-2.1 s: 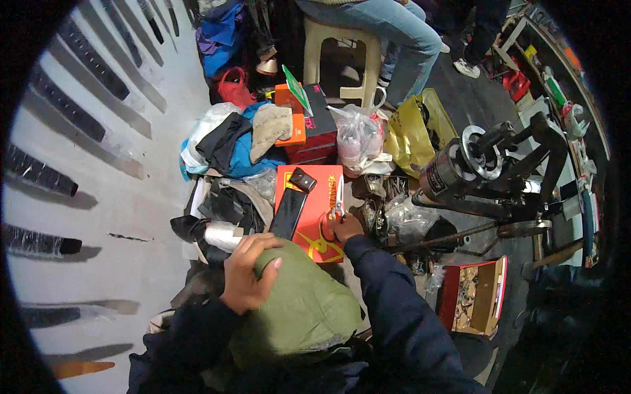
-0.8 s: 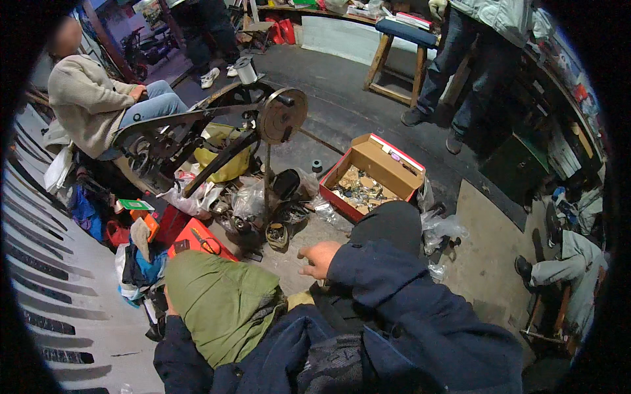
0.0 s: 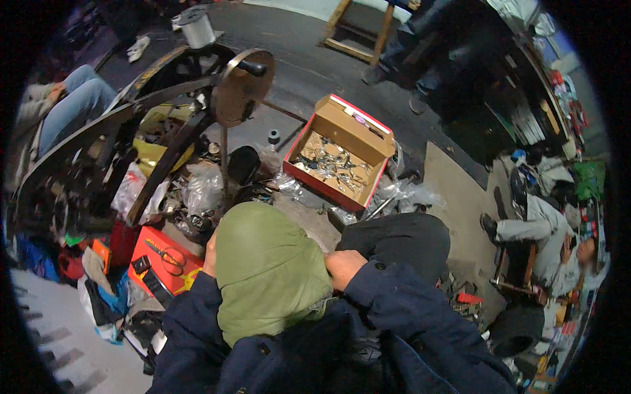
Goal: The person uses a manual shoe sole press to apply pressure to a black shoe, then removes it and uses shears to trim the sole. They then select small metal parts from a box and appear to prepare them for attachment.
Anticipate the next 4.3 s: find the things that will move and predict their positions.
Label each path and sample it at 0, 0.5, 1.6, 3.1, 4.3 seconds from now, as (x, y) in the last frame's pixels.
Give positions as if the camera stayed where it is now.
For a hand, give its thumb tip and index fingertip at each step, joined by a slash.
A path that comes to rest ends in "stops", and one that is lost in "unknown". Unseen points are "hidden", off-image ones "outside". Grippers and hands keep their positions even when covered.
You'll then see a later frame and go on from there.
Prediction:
left hand: (224, 230)/(237, 222) (237, 224)/(251, 218) (264, 226)/(262, 209) (311, 157)/(300, 147) (303, 153)/(305, 147)
right hand: (321, 276)/(323, 264) (342, 292)/(341, 278) (387, 253)/(385, 235) (439, 228)/(436, 209) (436, 234)/(432, 209)

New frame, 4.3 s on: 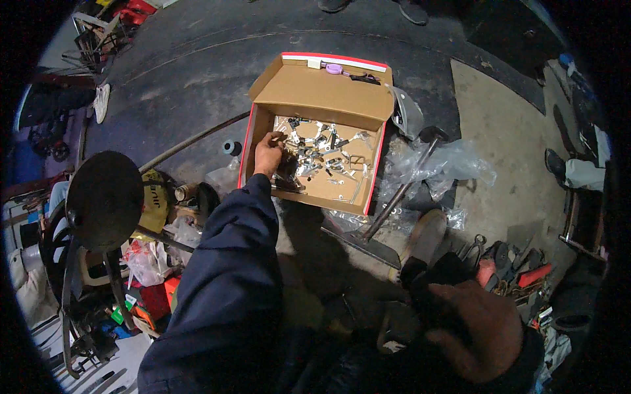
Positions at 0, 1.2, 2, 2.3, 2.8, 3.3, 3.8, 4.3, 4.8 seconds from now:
bunch of metal buckles: hidden (277, 104) (353, 261) (349, 253) (369, 255) (371, 258) (421, 275) (488, 313) (474, 295)
left hand: (280, 144)/(281, 134) (278, 93)/(279, 83) (353, 268)/(354, 245) (335, 252)/(345, 235) (342, 262)/(350, 256) (365, 266)/(376, 240) (343, 219)/(347, 190) (311, 162)/(305, 152) (338, 166)/(332, 152)
right hand: (429, 339)/(436, 286) (440, 309)/(447, 263) (389, 277)/(391, 274) (407, 259)/(406, 253) (388, 273)/(382, 253) (379, 282)/(364, 254) (443, 266)/(407, 260) (533, 290)/(481, 296) (489, 293)/(449, 290)

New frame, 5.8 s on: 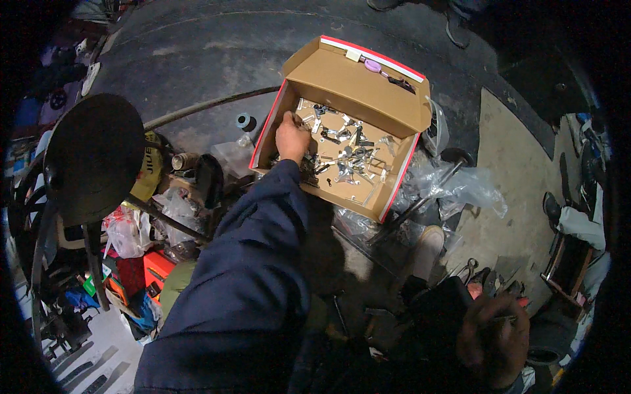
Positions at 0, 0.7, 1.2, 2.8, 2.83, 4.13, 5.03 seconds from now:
bunch of metal buckles: (503, 319) (494, 333) (494, 331) (486, 319) (487, 316) (414, 330) (422, 309)
left hand: (304, 127)/(298, 120) (311, 130)/(308, 120) (315, 134)/(313, 128) (375, 101)/(370, 92) (393, 113)/(390, 103) (408, 324)/(424, 305) (409, 301)/(426, 277)
right hand: (492, 318)/(469, 306) (489, 328)/(457, 337) (489, 336)/(460, 326) (508, 312)/(476, 297) (509, 306)/(479, 291) (407, 340)/(401, 299) (438, 290)/(415, 277)

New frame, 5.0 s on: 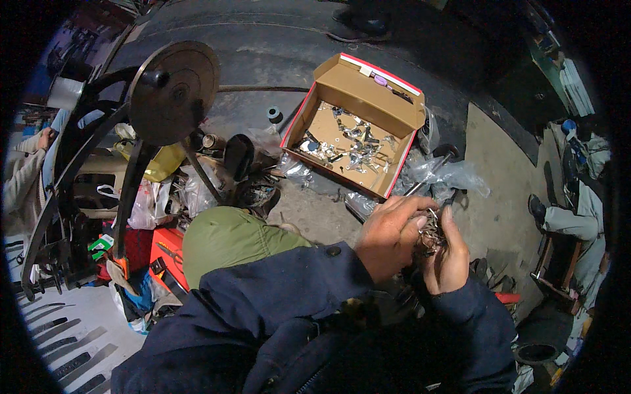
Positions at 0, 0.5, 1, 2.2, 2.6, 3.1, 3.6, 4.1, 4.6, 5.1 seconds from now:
bunch of metal buckles: (431, 231) (436, 230) (428, 240) (464, 244) (463, 235) (465, 236) (465, 234) (463, 236) (461, 246) (418, 263)
left hand: (421, 220)/(430, 205) (429, 232)/(444, 214) (425, 238)/(431, 225) (323, 124)/(314, 110) (322, 124)/(316, 117) (323, 128)/(317, 122) (325, 133)/(316, 124) (323, 136)/(319, 128) (364, 98)/(365, 97) (395, 262)/(418, 251)
right hand: (440, 213)/(421, 208) (434, 237)/(425, 208) (446, 240)/(418, 217) (458, 237)/(439, 242) (454, 234)/(437, 235) (458, 233)/(441, 232) (461, 232)/(441, 231) (459, 235)/(439, 232) (468, 240)/(447, 240) (432, 237)/(409, 247)

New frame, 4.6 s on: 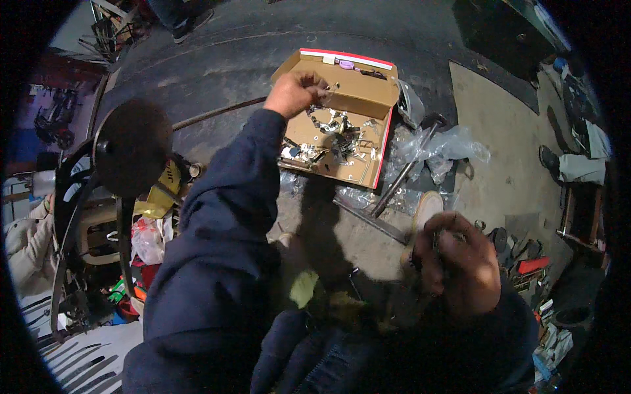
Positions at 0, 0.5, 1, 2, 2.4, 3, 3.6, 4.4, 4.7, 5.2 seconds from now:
bunch of metal buckles: (444, 239) (402, 262) (412, 237) (415, 262) (412, 243) (429, 243) (446, 256) (435, 251) (434, 254) (430, 254)
left hand: (322, 90)/(323, 89) (373, 265)/(398, 249) (388, 250)/(405, 224) (397, 271)/(418, 247) (393, 255)/(407, 226) (366, 200)/(371, 191) (303, 159)/(300, 156) (307, 155)/(304, 152) (328, 143)/(332, 142) (290, 151)/(288, 151)
right hand: (448, 233)/(427, 233) (413, 230)/(392, 244) (405, 242)/(393, 233) (424, 229)/(395, 245) (412, 250)/(394, 239) (411, 241)/(403, 248) (455, 216)/(432, 257) (438, 224)/(420, 250) (433, 228)/(419, 249) (430, 232)/(420, 251)

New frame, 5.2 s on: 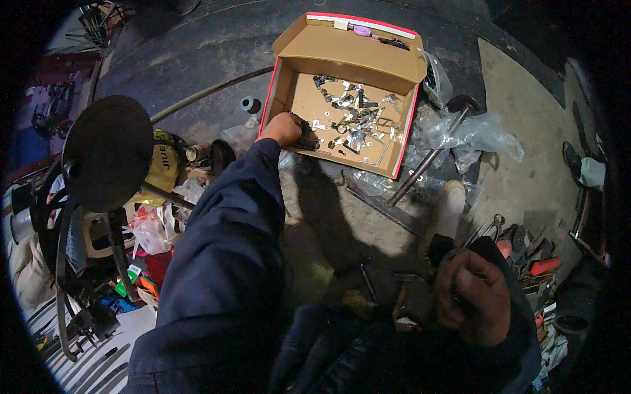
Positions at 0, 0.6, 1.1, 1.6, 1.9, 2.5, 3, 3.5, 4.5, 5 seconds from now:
bunch of metal buckles: (457, 294) (456, 295) (456, 293) (456, 289) (453, 289) (449, 288) (449, 289) (451, 288) (449, 293) (467, 284)
small metal ring: hidden hidden hidden hidden hidden hidden hidden hidden (310, 106) (325, 54)
left hand: (297, 128)/(295, 127) (297, 93)/(310, 99) (295, 120)/(297, 120) (300, 132)/(290, 128) (304, 129)/(293, 127) (305, 127)/(295, 127) (311, 123)/(307, 120) (316, 139)/(322, 130) (312, 104)/(311, 106) (324, 60)/(315, 57)
right hand: (464, 270)/(446, 285) (458, 271)/(445, 287) (459, 273)/(442, 286) (458, 272)/(441, 283) (454, 269)/(442, 284) (453, 270)/(437, 281) (452, 272)/(437, 284) (452, 273)/(436, 283) (447, 278)/(434, 286) (447, 268)/(427, 274)

